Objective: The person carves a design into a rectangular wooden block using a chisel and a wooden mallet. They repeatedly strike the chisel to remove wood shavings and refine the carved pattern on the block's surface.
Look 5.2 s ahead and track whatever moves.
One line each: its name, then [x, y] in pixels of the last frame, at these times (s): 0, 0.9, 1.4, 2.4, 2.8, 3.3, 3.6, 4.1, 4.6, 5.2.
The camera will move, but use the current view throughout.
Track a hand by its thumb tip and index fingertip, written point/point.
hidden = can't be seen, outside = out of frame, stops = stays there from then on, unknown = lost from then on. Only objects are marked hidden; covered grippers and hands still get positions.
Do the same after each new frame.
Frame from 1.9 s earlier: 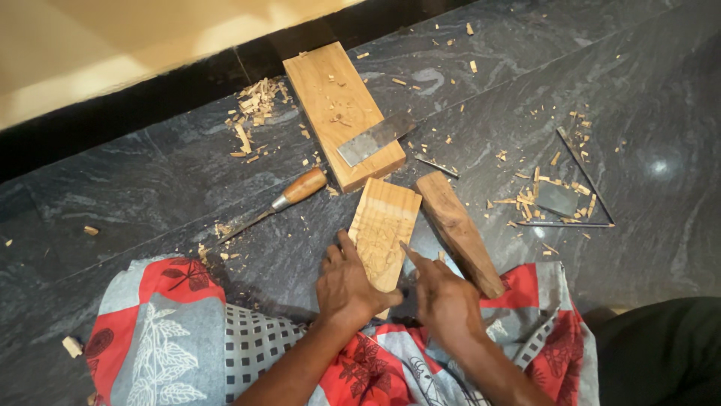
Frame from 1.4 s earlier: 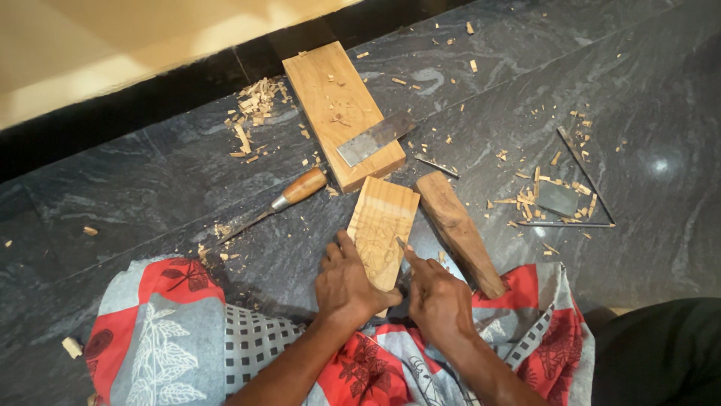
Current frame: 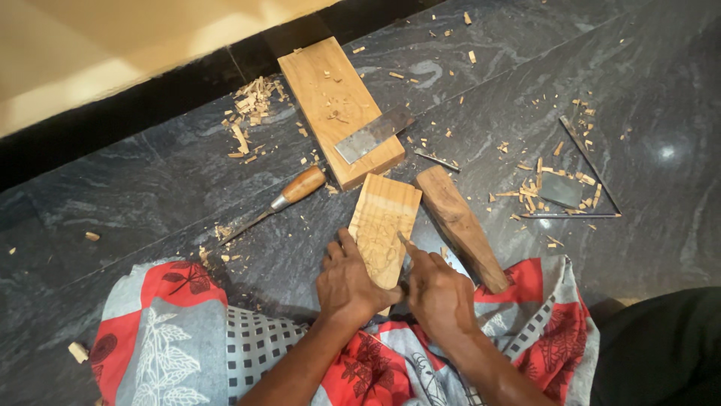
thin metal carving chisel: [411, 249] [423, 249] [427, 249] [411, 254] [411, 250] [410, 252] [413, 245] [421, 252] [415, 248] [405, 248]
right hand: [416, 272]/[410, 243] [424, 253]/[423, 232] [434, 258]/[431, 243] [418, 266]/[409, 239] [420, 265]/[411, 238] [418, 261]/[407, 238] [425, 264]/[407, 238] [427, 265]/[413, 244] [419, 258]/[407, 235] [416, 253]/[401, 232]

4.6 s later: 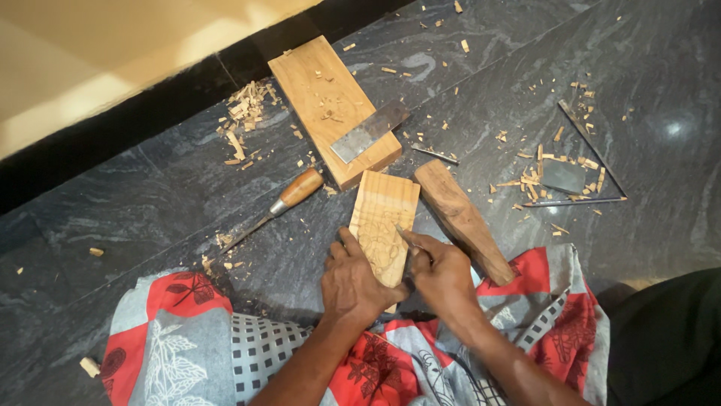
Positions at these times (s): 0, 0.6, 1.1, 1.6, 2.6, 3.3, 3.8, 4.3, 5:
small carved wooden block: [380, 235] [381, 232] [378, 235] [380, 235] [368, 233] [353, 224] stops
thin metal carving chisel: [413, 245] [403, 246] [416, 241] [407, 244] [438, 236] [399, 252] [388, 252] [382, 240] [381, 238]
left hand: [405, 291]/[337, 229] [403, 293]/[338, 231] [403, 293]/[337, 230] [404, 294]/[339, 230] [381, 292]/[329, 219] [361, 269]/[325, 210] [361, 265]/[330, 215] [359, 264]/[327, 205] [360, 261]/[328, 206]
right hand: [419, 254]/[406, 232] [414, 250]/[398, 230] [427, 260]/[412, 231] [417, 266]/[401, 230] [444, 247]/[429, 225] [410, 267]/[396, 245] [402, 271]/[384, 243] [396, 258]/[377, 232] [394, 253]/[379, 232]

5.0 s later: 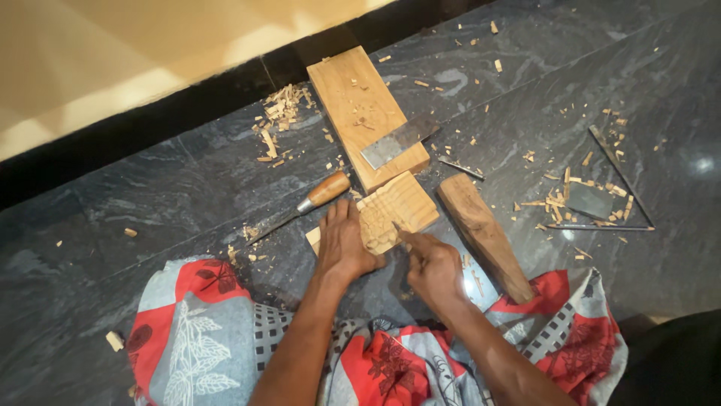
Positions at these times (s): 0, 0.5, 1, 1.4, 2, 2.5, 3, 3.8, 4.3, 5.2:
thin metal carving chisel: [406, 239] [426, 235] [413, 247] [409, 242] [443, 261] [418, 249] [418, 250] [412, 241] [413, 238] [425, 222]
left hand: [383, 260]/[356, 205] [385, 258]/[356, 207] [384, 258]/[358, 208] [382, 262]/[356, 206] [386, 260]/[356, 204] [400, 259]/[362, 211] [395, 257]/[362, 205] [404, 257]/[371, 216] [407, 256]/[372, 215] [404, 263]/[372, 215]
right hand: [416, 255]/[403, 233] [432, 247]/[427, 224] [422, 263]/[410, 242] [416, 259]/[404, 238] [434, 236]/[428, 224] [421, 261]/[417, 241] [422, 261]/[418, 242] [416, 259]/[413, 239] [414, 260]/[413, 240] [446, 232]/[421, 222]

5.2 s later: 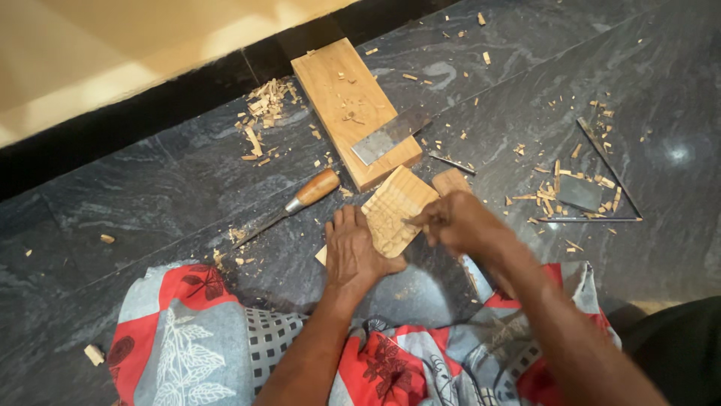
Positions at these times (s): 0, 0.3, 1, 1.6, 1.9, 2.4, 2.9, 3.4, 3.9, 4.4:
thin metal carving chisel: [420, 221] [417, 219] [411, 241] [408, 238] [408, 232] [462, 244] [432, 255] [412, 245] [405, 245] [429, 247]
left hand: [399, 264]/[366, 215] [401, 261]/[367, 216] [404, 258]/[366, 217] [402, 247]/[367, 216] [380, 249]/[367, 212] [403, 263]/[366, 212] [387, 266]/[347, 210] [382, 264]/[342, 204] [380, 261]/[346, 199] [382, 258]/[349, 200]
right hand: [442, 232]/[415, 222] [440, 217]/[418, 217] [419, 256]/[414, 241] [402, 254]/[408, 241] [391, 257]/[407, 235] [468, 237]/[463, 227] [435, 270]/[431, 250] [423, 260]/[410, 242] [413, 267]/[402, 242] [425, 258]/[425, 238]

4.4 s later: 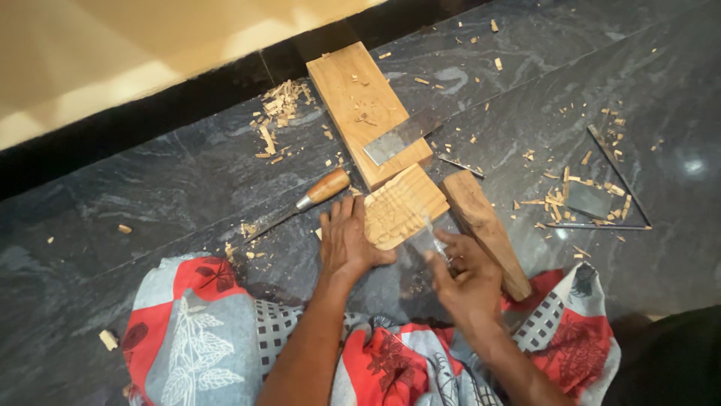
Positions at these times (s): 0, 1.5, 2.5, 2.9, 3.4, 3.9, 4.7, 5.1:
thin metal carving chisel: [437, 244] [414, 242] [412, 241] [418, 245] [418, 244] [420, 245] [421, 242] [434, 248]
right hand: [433, 255]/[434, 235] [417, 273]/[415, 242] [408, 268]/[409, 243] [418, 265]/[414, 243] [417, 264]/[413, 246] [425, 268]/[420, 243] [423, 263]/[417, 241] [439, 258]/[431, 240]

